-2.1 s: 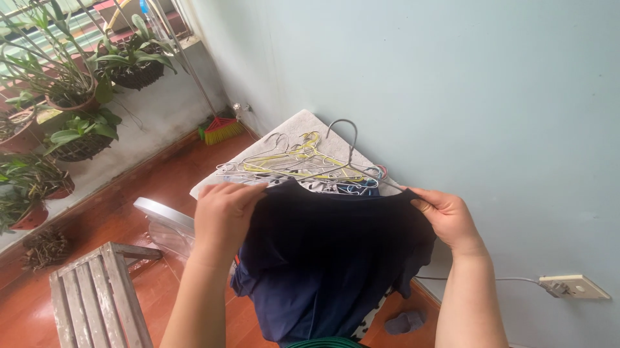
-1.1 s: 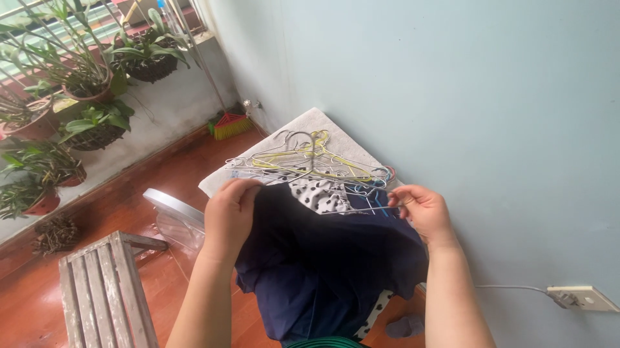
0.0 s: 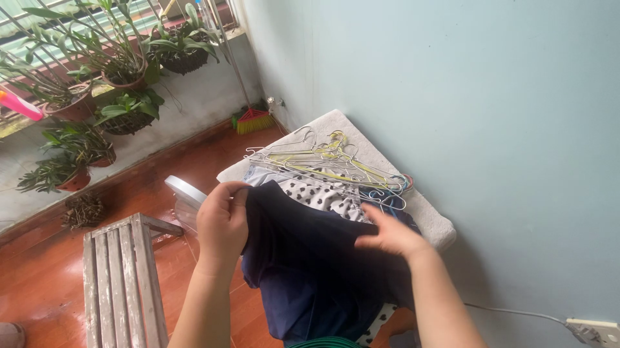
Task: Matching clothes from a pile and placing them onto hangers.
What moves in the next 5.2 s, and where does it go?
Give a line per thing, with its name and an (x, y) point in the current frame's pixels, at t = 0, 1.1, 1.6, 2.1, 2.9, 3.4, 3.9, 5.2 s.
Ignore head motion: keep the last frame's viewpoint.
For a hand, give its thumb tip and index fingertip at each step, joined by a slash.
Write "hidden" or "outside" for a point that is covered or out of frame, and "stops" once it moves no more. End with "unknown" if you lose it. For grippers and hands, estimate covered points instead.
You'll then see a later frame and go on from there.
navy blue garment: (325, 259) (255, 243) (180, 314) outside outside outside hidden hidden
white heart-print shorts: (325, 196) (325, 196) (325, 196) (325, 196) (325, 196) (325, 196) (325, 196) (375, 285)
white wire hanger: hidden hidden hidden hidden hidden (377, 224) (377, 224) (390, 239)
left hand: (246, 191)/(246, 187) (226, 298)/(217, 285) outside outside outside (249, 273)/(239, 248) (320, 245)/(316, 224) (328, 236)/(327, 208)
right hand: (358, 233)/(364, 204) (211, 275)/(193, 260) outside/(140, 325) outside outside/(100, 343) (319, 233)/(318, 223) (382, 248)/(398, 236) (452, 288)/(444, 282)

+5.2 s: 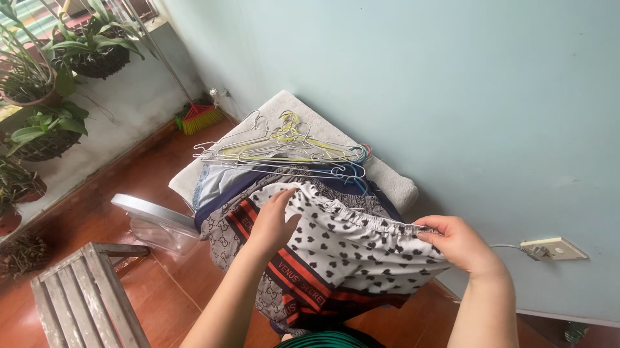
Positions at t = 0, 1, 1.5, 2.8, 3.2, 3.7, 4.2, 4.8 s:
white heart-print shorts: (344, 246) (319, 256) (285, 260) (288, 261) (282, 262) (279, 264) (264, 267) (210, 309)
white wire hanger: (354, 203) (320, 196) (269, 188) (309, 165) (294, 167) (291, 173) stops
left hand: (298, 215)/(291, 189) (257, 216)/(259, 207) (191, 214)/(190, 206) (177, 218)/(178, 215) (179, 223)/(180, 219) (174, 220)/(176, 215) (223, 231)/(225, 222) (203, 300)/(171, 276)
right hand: (418, 236)/(411, 232) (387, 214)/(379, 202) (380, 203)/(385, 202) (377, 173)/(373, 176) (355, 177)/(362, 171) (311, 231)/(305, 211) (247, 240)/(242, 214) (189, 298)/(178, 290)

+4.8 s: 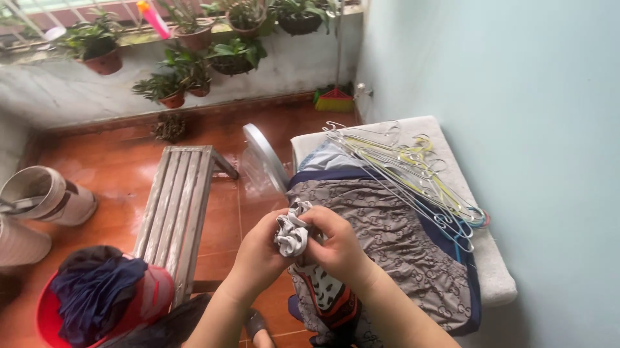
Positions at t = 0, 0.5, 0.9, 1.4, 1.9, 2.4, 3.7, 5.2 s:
white heart-print shorts: (305, 256) (204, 258) (93, 301) (30, 299) (72, 297) stops
gray monogram shorts: (397, 246) (397, 246) (397, 246) (397, 246) (397, 246) (397, 246) (371, 259) (389, 274)
blue plastic hanger: (450, 237) (450, 237) (450, 237) (450, 237) (450, 237) (450, 237) (450, 237) (433, 201)
left hand: (303, 245)/(293, 210) (167, 261)/(162, 243) (21, 323)/outside outside (134, 272)/(126, 245) (295, 257)/(299, 230) (411, 258)/(417, 241) (363, 186)/(368, 178)
right hand: (299, 237)/(297, 225) (218, 274)/(209, 242) (113, 292)/(98, 289) (46, 312)/(34, 291) (157, 272)/(152, 258) (341, 247)/(342, 234) (476, 291)/(478, 295) (530, 298)/(529, 295)

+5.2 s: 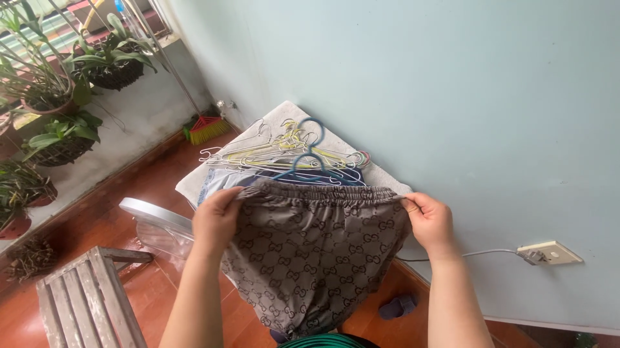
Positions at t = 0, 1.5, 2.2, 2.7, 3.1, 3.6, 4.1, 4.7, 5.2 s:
gray monogram shorts: (315, 251) (287, 260) (279, 263) (266, 258) (224, 267) (79, 324) outside outside outside
blue plastic hanger: (305, 174) (305, 168) (293, 162) stops
left hand: (241, 198)/(242, 189) (206, 209)/(205, 201) (198, 213)/(198, 204) (239, 224)/(241, 214) (226, 277)/(177, 244) (195, 313)/(143, 310) outside outside outside
right hand: (403, 200)/(402, 198) (362, 184)/(358, 189) (316, 232)/(322, 222) (250, 230)/(246, 206) (222, 240)/(211, 226) (132, 317)/(114, 290) outside outside (152, 318)/(146, 312)

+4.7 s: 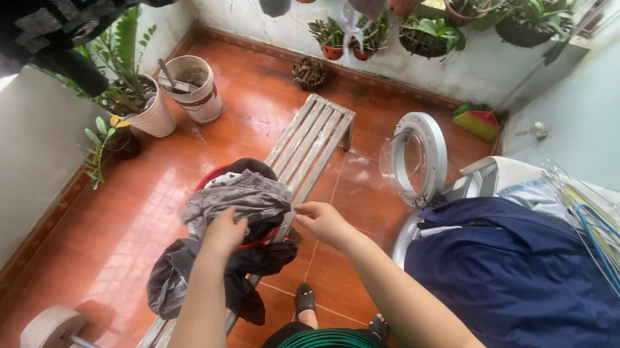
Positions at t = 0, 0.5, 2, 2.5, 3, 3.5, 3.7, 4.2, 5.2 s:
gray monogram shorts: (237, 201) (258, 209) stops
navy blue trousers: (509, 271) (509, 271) (546, 335) (550, 343) outside outside outside outside outside
left hand: (241, 220)/(230, 207) (384, 213)/(383, 189) (597, 306)/(572, 277) (583, 298)/(591, 279) (597, 303)/(582, 293) outside/(608, 256) outside/(604, 251) outside/(619, 320) (588, 209)/(581, 211)
right hand: (296, 218)/(293, 210) (434, 230)/(432, 220) outside outside outside outside outside outside outside

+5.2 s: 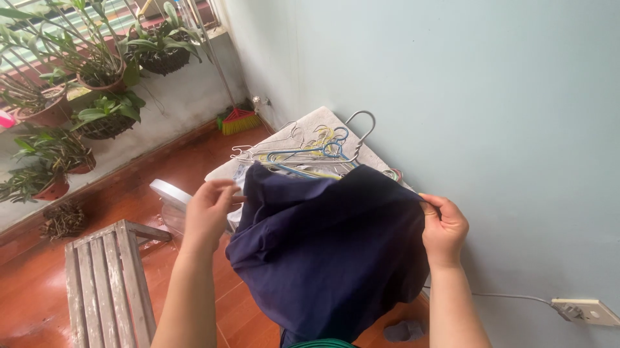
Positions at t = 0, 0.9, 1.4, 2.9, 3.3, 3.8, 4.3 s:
navy blue trousers: (329, 251) (329, 252) (338, 258) (324, 260) (313, 266) (225, 280) (158, 286)
thick silver metal hanger: (339, 166) (326, 177) (308, 169) (328, 175) (328, 175) (328, 175) hidden
left hand: (229, 186)/(234, 187) (241, 181)/(236, 165) (233, 165)/(243, 167) (318, 215)/(325, 207) (305, 260)/(280, 213) (269, 288)/(232, 259) (127, 338)/(128, 326)
right hand: (422, 200)/(424, 197) (406, 202)/(405, 197) (465, 216)/(459, 213) (336, 228)/(342, 186) (310, 217)/(306, 210) (181, 270)/(171, 261) (121, 300)/(139, 284)

